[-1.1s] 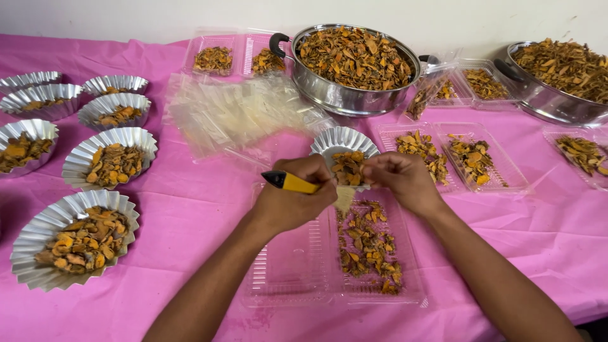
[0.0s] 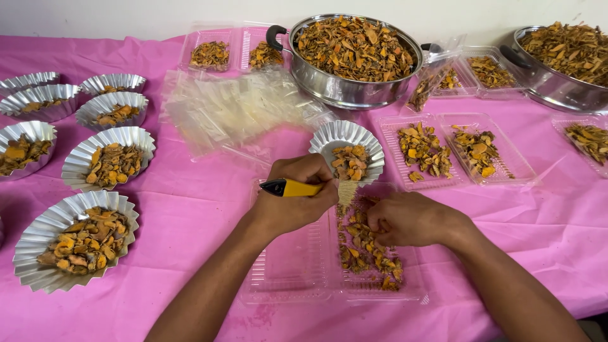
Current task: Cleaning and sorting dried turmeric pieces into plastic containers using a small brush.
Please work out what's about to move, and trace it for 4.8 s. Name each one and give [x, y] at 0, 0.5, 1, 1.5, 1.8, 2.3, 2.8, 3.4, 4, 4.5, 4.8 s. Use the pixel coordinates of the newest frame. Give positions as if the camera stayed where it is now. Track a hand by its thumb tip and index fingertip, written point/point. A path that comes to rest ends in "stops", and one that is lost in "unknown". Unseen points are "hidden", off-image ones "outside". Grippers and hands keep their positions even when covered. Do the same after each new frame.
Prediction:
small brush with yellow and black handle: [304, 189] [313, 201] [334, 211] [299, 174] [305, 179] [291, 173] [310, 190] [305, 193] [301, 191] [300, 191] [305, 196]
dried turmeric piece: hidden [369, 212] [381, 183] [352, 199] hidden hidden hidden hidden hidden hidden hidden
dried turmeric piece: hidden hidden hidden hidden hidden hidden [358, 190] [361, 190] [356, 168] hidden hidden
left hand: [332, 180]/[326, 187] [344, 192]/[336, 199] [348, 197]/[344, 205] [325, 176]/[320, 179] [332, 175]/[329, 178] [319, 168]/[317, 172] [336, 180]/[328, 186] [335, 180]/[324, 188] [328, 186]/[316, 190] [326, 181]/[315, 188] [328, 186]/[319, 193]
right hand: [382, 240]/[381, 237] [375, 215]/[374, 219] [382, 192]/[376, 194] [357, 199]/[361, 201] [364, 171]/[368, 171] [357, 203]/[351, 203] [356, 192]/[349, 191] [357, 189]/[347, 192] [367, 173]/[358, 174] [379, 203]/[388, 211] [380, 215]/[388, 213]

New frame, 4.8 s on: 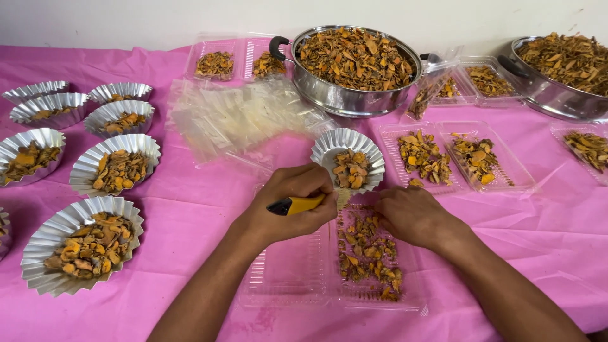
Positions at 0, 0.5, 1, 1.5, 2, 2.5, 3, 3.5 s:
small brush with yellow and black handle: [306, 203] [311, 204] [324, 216] [312, 208] [321, 205] [301, 197] [309, 203] [315, 209]
dried turmeric piece: hidden hidden hidden hidden hidden hidden [354, 199] [363, 184]
left hand: [329, 194]/[320, 200] [329, 193]/[320, 200] [343, 203]/[336, 210] [336, 192]/[331, 201] [342, 196]/[333, 202] [325, 180]/[319, 189] [329, 188]/[321, 197] [341, 196]/[332, 201]
right hand: [381, 222]/[388, 221] [376, 207]/[387, 211] [365, 195]/[364, 203] [365, 195]/[361, 201] [364, 187]/[359, 194] [368, 184]/[368, 186] [362, 201]/[362, 205] [362, 190]/[358, 191]

